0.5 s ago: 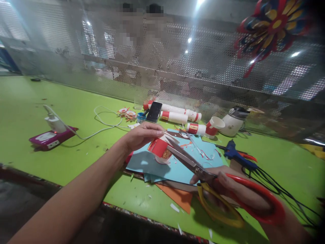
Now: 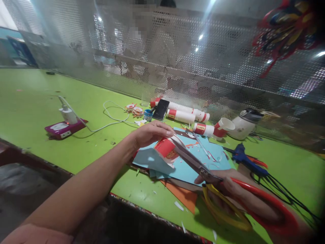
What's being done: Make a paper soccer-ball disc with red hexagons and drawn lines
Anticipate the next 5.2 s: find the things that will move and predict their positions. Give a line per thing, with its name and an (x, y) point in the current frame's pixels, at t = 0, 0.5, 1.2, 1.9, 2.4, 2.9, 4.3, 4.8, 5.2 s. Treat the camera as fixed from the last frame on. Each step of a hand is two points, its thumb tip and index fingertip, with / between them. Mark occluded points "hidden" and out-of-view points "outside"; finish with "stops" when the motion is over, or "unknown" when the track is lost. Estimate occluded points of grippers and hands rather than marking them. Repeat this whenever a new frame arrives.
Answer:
large scissors with red and yellow handles: (210, 178) (209, 180) (208, 179) (208, 177) (208, 178) (208, 177) (216, 159) (207, 160) (209, 158)
cut red and white paper cup: (168, 147) (167, 148) (167, 148) (169, 147) (168, 149) (168, 149) (173, 126) (176, 133) (182, 139)
left hand: (171, 135)/(174, 136) (172, 135)/(174, 136) (171, 136)/(174, 136) (172, 136)/(174, 137) (173, 137)/(174, 138) (174, 137)/(174, 140) (173, 124)/(172, 127) (176, 132)/(176, 127) (176, 138)/(177, 131)
right hand: (225, 182)/(208, 197) (220, 187)/(210, 206) (215, 182)/(209, 201) (217, 179)/(219, 207) (216, 183)/(218, 202) (210, 183)/(206, 195) (205, 155)/(208, 151) (205, 159)/(205, 154) (205, 158)/(206, 152)

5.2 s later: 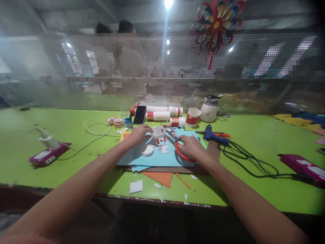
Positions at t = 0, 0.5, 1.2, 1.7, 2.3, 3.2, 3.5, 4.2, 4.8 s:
large scissors with red and yellow handles: (178, 143) (181, 139) (174, 146) (174, 147) (173, 149) stops
cut red and white paper cup: (158, 135) (155, 121) stops
small red paper square with white back: (136, 186) (136, 186) (136, 186) hidden hidden (121, 215) (136, 144) (162, 142) (160, 145)
small red paper hexagon: hidden hidden (108, 159) (108, 159) (108, 159) (141, 141) (154, 133) (164, 141) (162, 143)
left hand: (153, 135)/(153, 130) (154, 123)/(153, 120) (132, 181)/(134, 178) (133, 187)/(138, 188) outside (123, 212)/(124, 217) (139, 141)/(138, 141) (166, 142)/(170, 139) (166, 142)/(167, 142)
right hand: (179, 145)/(180, 140) (182, 142)/(183, 138) (177, 148)/(178, 143) (177, 150)/(177, 145) (118, 164)/(119, 157) (102, 153)/(103, 147) (153, 130)/(153, 134) (166, 140)/(165, 135) (165, 141)/(164, 141)

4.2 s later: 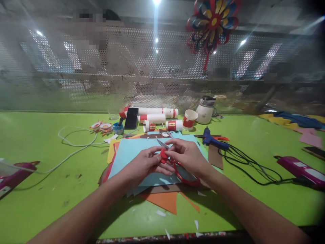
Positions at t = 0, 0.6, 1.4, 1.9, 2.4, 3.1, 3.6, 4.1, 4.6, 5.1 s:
small red paper hexagon: (165, 153) (162, 156) (164, 159) (163, 160) (163, 157) (164, 154) stops
left hand: (169, 157)/(171, 151) (169, 157)/(169, 155) (168, 160)/(167, 157) (167, 167)/(167, 161) (170, 157)/(167, 163) (166, 155)/(164, 160) stops
right hand: (167, 152)/(165, 145) (166, 154)/(164, 153) (165, 154)/(168, 160) (165, 154)/(168, 160) (164, 155)/(168, 161) (169, 144)/(171, 159) (164, 156)/(168, 159) (166, 154)/(166, 152) (166, 158)/(162, 152) (167, 150)/(166, 151)

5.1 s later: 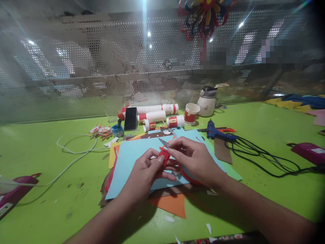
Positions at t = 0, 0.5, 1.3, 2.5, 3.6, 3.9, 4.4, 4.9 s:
small red paper square with white back: (164, 158) (166, 159) (165, 159) (163, 158) (149, 148) (144, 145) stops
small red paper hexagon: (165, 156) (166, 158) (165, 157) (163, 156) (149, 147) (145, 144) stops
left hand: (168, 156)/(165, 162) (174, 162)/(170, 162) (171, 157)/(165, 163) (170, 156)/(167, 161) (151, 145)/(152, 149) (146, 142)/(148, 148) (146, 143)/(148, 151) (146, 143)/(148, 152)
right hand: (169, 151)/(168, 152) (165, 152)/(171, 157) (164, 153)/(169, 157) (166, 153)/(170, 162) (188, 160)/(186, 158) (195, 167)/(183, 158) (193, 166)/(182, 155) (190, 164)/(183, 154)

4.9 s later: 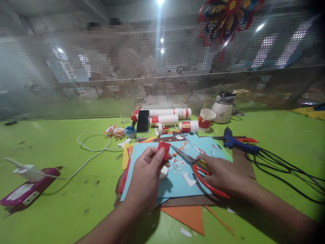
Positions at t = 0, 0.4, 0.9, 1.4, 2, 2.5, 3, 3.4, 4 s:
large scissors with red and yellow handles: (196, 165) (205, 159) (199, 175) (190, 185) (196, 180) (196, 183) (193, 183) stops
small red paper square with white back: (164, 150) (163, 149) (157, 145) (162, 145) (174, 144) (174, 146) stops
small red paper hexagon: (165, 149) (164, 148) (158, 143) (163, 144) (175, 142) (175, 144) stops
left hand: (165, 147)/(166, 157) (164, 146)/(166, 154) (160, 142)/(159, 145) (166, 144)/(164, 149) (178, 141)/(178, 148) (178, 142)/(176, 149) (176, 143)/(176, 149) stops
right hand: (206, 173)/(197, 161) (206, 169)/(197, 152) (197, 180)/(189, 171) (186, 195)/(180, 175) (195, 192)/(186, 172) (195, 192)/(184, 172) (193, 194)/(183, 175) (191, 192)/(183, 173) (192, 194)/(182, 177)

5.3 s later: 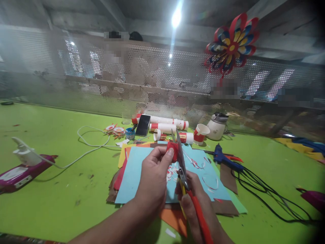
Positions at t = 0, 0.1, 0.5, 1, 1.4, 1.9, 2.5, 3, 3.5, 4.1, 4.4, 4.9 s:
large scissors with red and yellow handles: (184, 183) (184, 183) (184, 183) (195, 169) (222, 160) (219, 165) (221, 164) (223, 165) (201, 169) (185, 181) stops
small red paper square with white back: (173, 151) (173, 151) (173, 152) (174, 152) (181, 160) (186, 166) (186, 167) (187, 167) (177, 158) (170, 149) stops
small red paper hexagon: (173, 150) (173, 150) (173, 150) (175, 151) (182, 159) (186, 165) (186, 166) (187, 165) (178, 157) (170, 148) stops
left hand: (175, 149)/(175, 155) (174, 149)/(175, 155) (175, 149)/(175, 155) (176, 151)/(175, 156) (182, 158)/(180, 168) (190, 163)/(187, 173) (188, 162)/(187, 173) (190, 163)/(189, 172) (181, 153)/(178, 161) (173, 147)/(172, 150) (174, 148)/(172, 151) (175, 148)/(173, 154)
right hand: (183, 193)/(176, 177) (183, 193)/(176, 177) (183, 193)/(176, 177) (194, 169)/(185, 168) (201, 172)/(207, 153) (199, 174)/(206, 154) (201, 175)/(206, 154) (204, 172)/(208, 155) (198, 172)/(189, 168) (183, 188)/(173, 187) (184, 189)/(171, 184) (182, 187)/(173, 188)

